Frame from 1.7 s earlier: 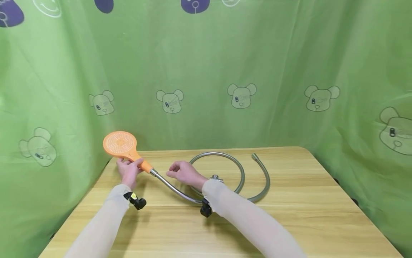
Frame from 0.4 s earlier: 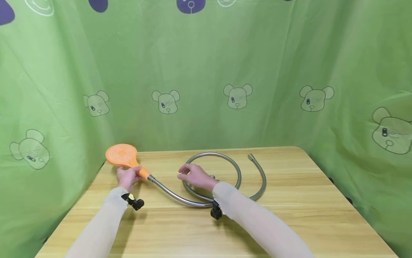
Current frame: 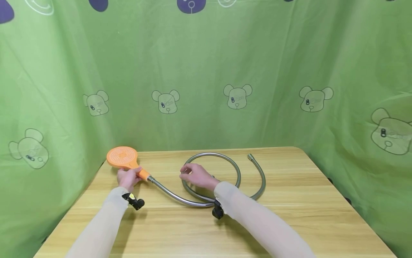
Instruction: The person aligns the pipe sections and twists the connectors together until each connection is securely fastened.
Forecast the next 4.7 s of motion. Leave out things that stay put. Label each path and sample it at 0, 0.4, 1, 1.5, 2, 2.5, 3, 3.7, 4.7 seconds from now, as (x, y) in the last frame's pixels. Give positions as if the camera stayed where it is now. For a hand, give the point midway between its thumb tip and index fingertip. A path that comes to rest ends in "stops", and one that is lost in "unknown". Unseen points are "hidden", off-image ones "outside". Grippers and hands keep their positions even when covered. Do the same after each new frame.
left hand: (147, 166) (150, 169) (152, 170) (152, 171) (150, 170) (137, 163) (135, 158) (145, 151) (170, 156)
right hand: (190, 173) (192, 174) (195, 173) (195, 174) (196, 173) (194, 172) (198, 171) (205, 167) (218, 164)

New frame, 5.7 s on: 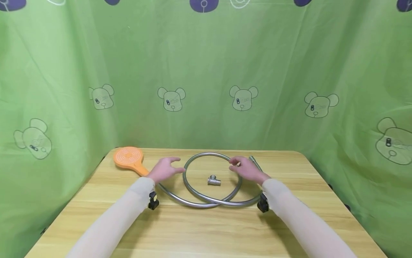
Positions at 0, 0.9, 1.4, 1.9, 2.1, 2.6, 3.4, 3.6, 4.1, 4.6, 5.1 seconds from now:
left hand: (194, 163) (204, 167) (210, 169) (214, 172) (215, 173) (218, 176) (223, 180) stops
right hand: (239, 164) (254, 161) (259, 160) (262, 160) (263, 160) (264, 160) (266, 162) (265, 163) (265, 164) (265, 166) (265, 168)

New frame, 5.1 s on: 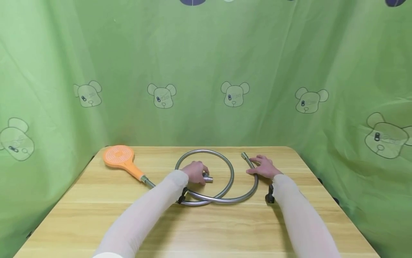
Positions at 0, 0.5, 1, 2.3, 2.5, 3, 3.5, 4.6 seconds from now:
small metal T-connector: (207, 178) (207, 178) (207, 178) (204, 172) (203, 171) (202, 170) (201, 168) (202, 164)
left hand: (217, 178) (215, 178) (216, 178) (213, 173) (212, 172) (212, 170) (211, 169) (212, 166)
right hand: (258, 164) (258, 164) (258, 165) (258, 162) (258, 160) (256, 155) (253, 153) (239, 154)

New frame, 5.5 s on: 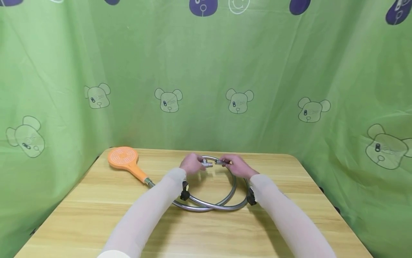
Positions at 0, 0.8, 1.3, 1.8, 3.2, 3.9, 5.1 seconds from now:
flexible metal shower hose: (212, 206) (212, 207) (212, 207) (212, 206) (211, 207) (212, 210) (212, 215)

